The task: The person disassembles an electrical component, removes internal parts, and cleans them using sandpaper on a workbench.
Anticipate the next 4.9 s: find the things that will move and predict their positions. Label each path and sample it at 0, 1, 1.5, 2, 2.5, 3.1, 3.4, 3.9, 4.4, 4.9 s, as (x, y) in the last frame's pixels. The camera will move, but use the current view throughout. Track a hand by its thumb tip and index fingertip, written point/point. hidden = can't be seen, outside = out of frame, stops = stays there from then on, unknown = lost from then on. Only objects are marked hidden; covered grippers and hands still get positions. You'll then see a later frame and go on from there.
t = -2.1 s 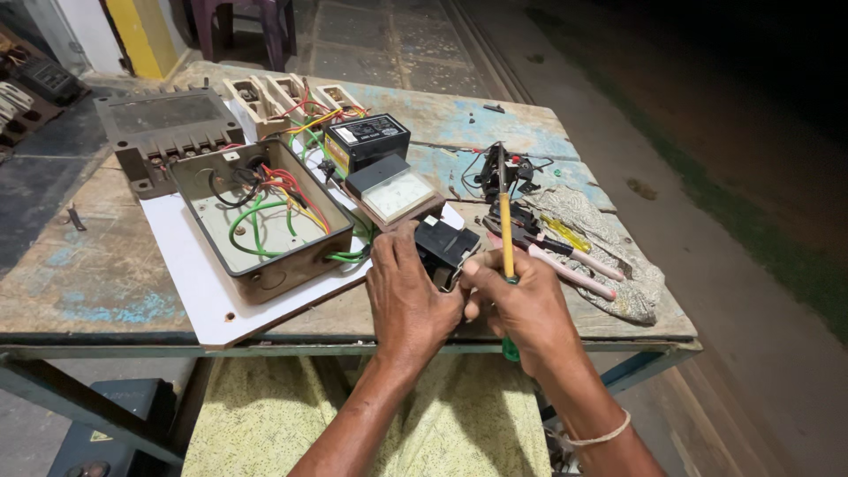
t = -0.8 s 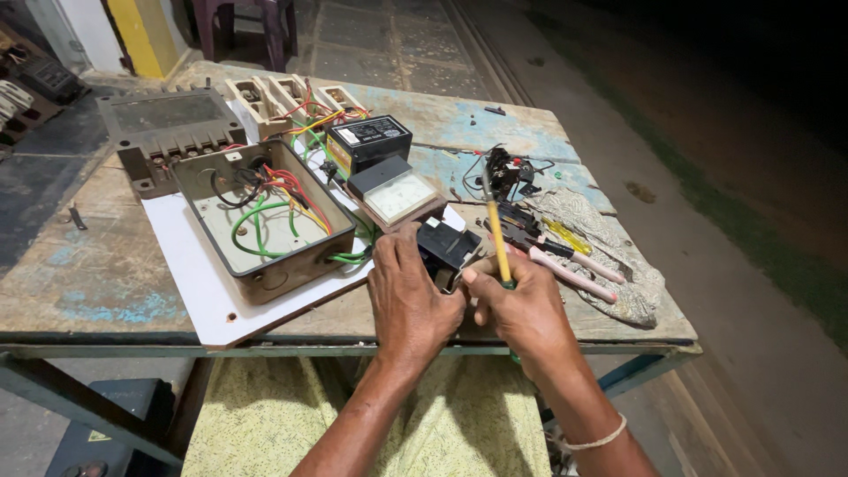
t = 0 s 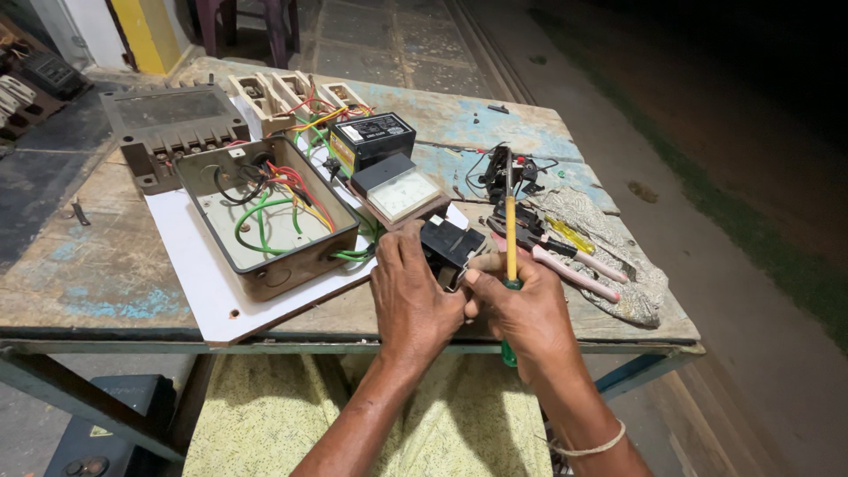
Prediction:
green-handled screwdriver with yellow shaft: (511, 254) (564, 259) (624, 279) (624, 275) (628, 239) (582, 247) (635, 244) stops
grey metal base plate: (466, 265) (473, 265) (472, 267) (472, 267) (473, 266) (473, 266) (474, 266) (482, 270) (488, 288) (528, 221)
left hand: (470, 281)/(414, 222) (477, 276)/(421, 224) (476, 278)/(421, 222) (476, 279)/(421, 222) (478, 279)/(423, 223) (477, 278)/(422, 221) (478, 277)/(419, 222) (466, 306)/(435, 212) (463, 295)/(433, 217) (446, 292)/(432, 219)
right hand: (470, 275)/(472, 269) (501, 276)/(500, 270) (579, 296)/(579, 292) (578, 287)/(578, 284) (604, 245)/(610, 236) (569, 243)/(571, 238) (468, 294)/(496, 241) (466, 294)/(496, 229) (491, 299)/(503, 244) (505, 230)/(546, 210)

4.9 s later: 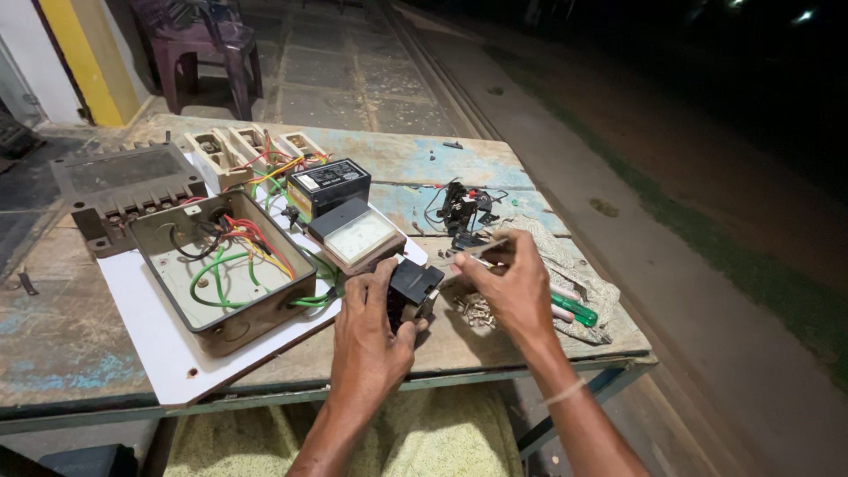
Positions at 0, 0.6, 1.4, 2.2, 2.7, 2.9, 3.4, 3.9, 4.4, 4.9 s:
grey metal base plate: (480, 253) (429, 246) (422, 253) stops
left hand: (409, 328)/(389, 259) (411, 329)/(387, 260) (415, 330)/(389, 260) (397, 325)/(391, 261) (396, 319)/(384, 265) (396, 319)/(379, 265) (409, 327)/(385, 264) (413, 313)/(388, 277) stops
right hand: (460, 263)/(498, 240) (416, 259)/(450, 237) (457, 267)/(456, 260) (407, 316)/(430, 287) (410, 322)/(438, 283) (408, 320)/(438, 275) (415, 322)/(441, 263) (416, 326)/(435, 277) (439, 320)/(443, 294) (438, 313)/(444, 288)

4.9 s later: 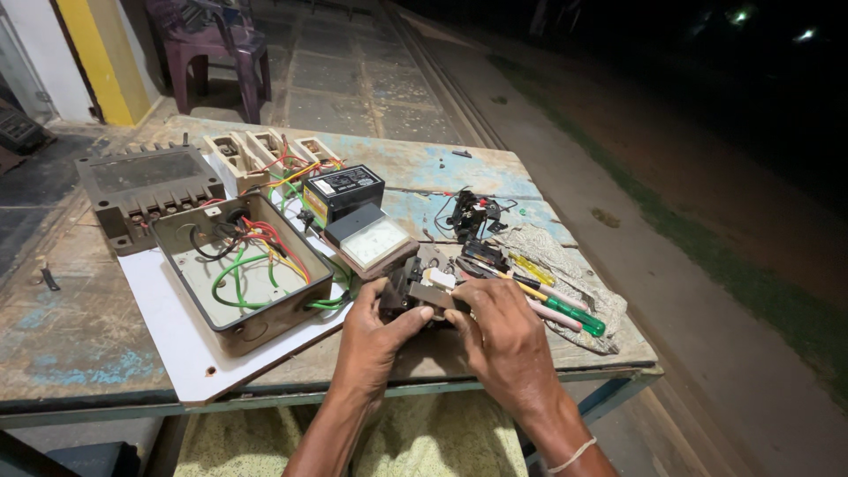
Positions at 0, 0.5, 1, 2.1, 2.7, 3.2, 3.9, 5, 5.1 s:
laminated iron core: (432, 295) (433, 298) (439, 293) (487, 290) (458, 321) hidden hidden hidden hidden
white coil bobbin: (440, 280) (441, 280) (442, 279) (411, 294) (406, 295) (414, 296) (415, 291) (415, 304) (419, 307)
left hand: (427, 310)/(405, 280) (429, 313)/(407, 282) (428, 311)/(406, 281) (401, 313)/(389, 285) (389, 312)/(385, 281) (401, 313)/(388, 283) (405, 311)/(383, 283) (404, 322)/(388, 289) (411, 323)/(391, 290)
right hand: (450, 316)/(457, 292) (453, 314)/(459, 294) (456, 311)/(466, 294) (506, 305)/(489, 294) (468, 316)/(465, 311) (468, 305)/(464, 298) (426, 320)/(441, 301) (474, 271)/(466, 276) (443, 290)/(452, 277)

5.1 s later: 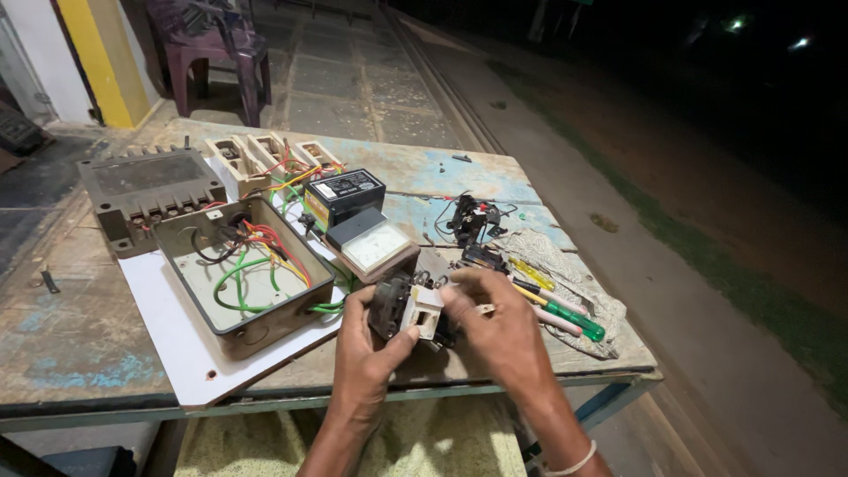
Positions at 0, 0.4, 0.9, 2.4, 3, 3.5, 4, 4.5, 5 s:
black contactor housing: (409, 311) (406, 308) (410, 308) (424, 317) stops
white coil bobbin: (421, 313) (434, 299) (434, 298) (435, 306) (431, 308) (437, 303) (453, 291) (473, 281) (482, 294)
left hand: (413, 329)/(393, 296) (425, 330)/(396, 297) (423, 322)/(400, 292) (417, 309)/(417, 300) stops
right hand: (445, 296)/(454, 283) (419, 297)/(440, 268) (424, 292)/(447, 275) (439, 274)/(442, 294) (438, 276)/(448, 292) (444, 271)/(447, 293) (460, 263)/(458, 279) (484, 250)/(477, 276) (502, 275)/(490, 275)

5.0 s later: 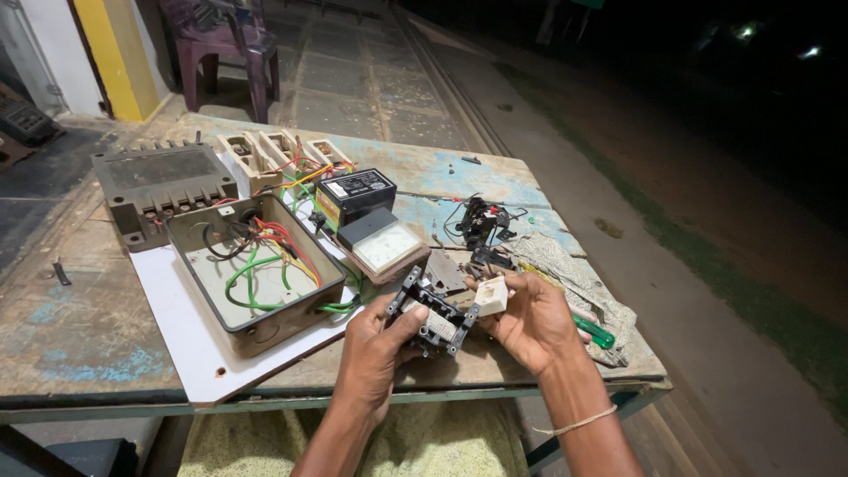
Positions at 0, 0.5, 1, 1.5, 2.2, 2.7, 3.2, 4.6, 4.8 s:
black contactor housing: (431, 315) (428, 314) (427, 313) (422, 309) (410, 299) (409, 301) (410, 302) (415, 312) (417, 307)
white coil bobbin: (490, 295) (483, 277) (460, 268) stops
left hand: (423, 310)/(423, 295) (417, 308)/(418, 299) (419, 308)/(414, 298) (414, 307)/(408, 294) (410, 306)/(403, 297) (414, 306)/(405, 297) (414, 303)/(403, 295) (416, 328)/(388, 277) (413, 332)/(386, 271)
right hand: (510, 276)/(498, 276) (492, 255)/(492, 246) (446, 257)/(441, 246) (469, 245)/(464, 229) (423, 335)/(428, 311) (431, 332)/(428, 306) (436, 335)/(426, 306) (471, 316)/(471, 306) (468, 317)/(466, 309)

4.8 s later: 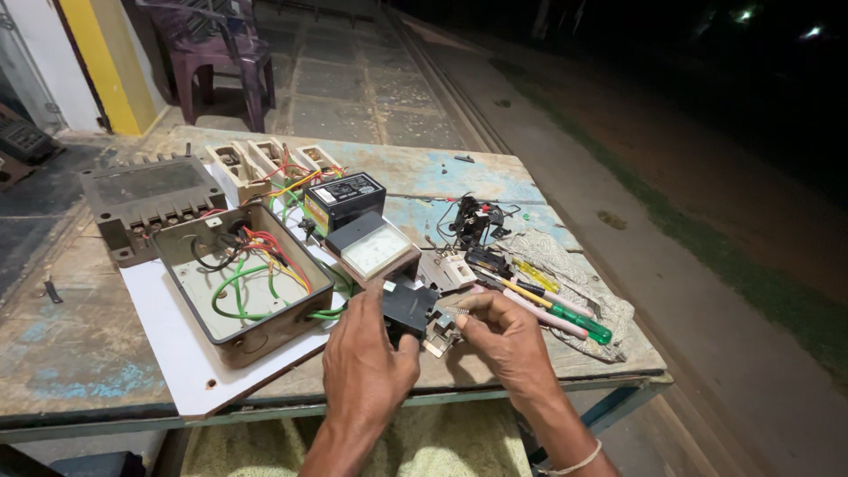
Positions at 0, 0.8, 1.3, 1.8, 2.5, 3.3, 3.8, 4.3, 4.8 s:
left hand: (406, 338)/(377, 278) (450, 337)/(447, 310) (435, 330)/(442, 317) (450, 325)/(459, 328) (479, 345)/(466, 343) (434, 350)/(385, 284) (404, 340)/(383, 285) (390, 335)/(378, 286) (397, 332)/(382, 294)
right hand: (461, 321)/(459, 313) (460, 310)/(458, 300) (456, 332)/(446, 314) (459, 347)/(457, 317) (505, 337)/(503, 321) (527, 309)/(532, 303) (490, 289)/(488, 282) (429, 330)/(431, 297) (414, 345)/(427, 315)

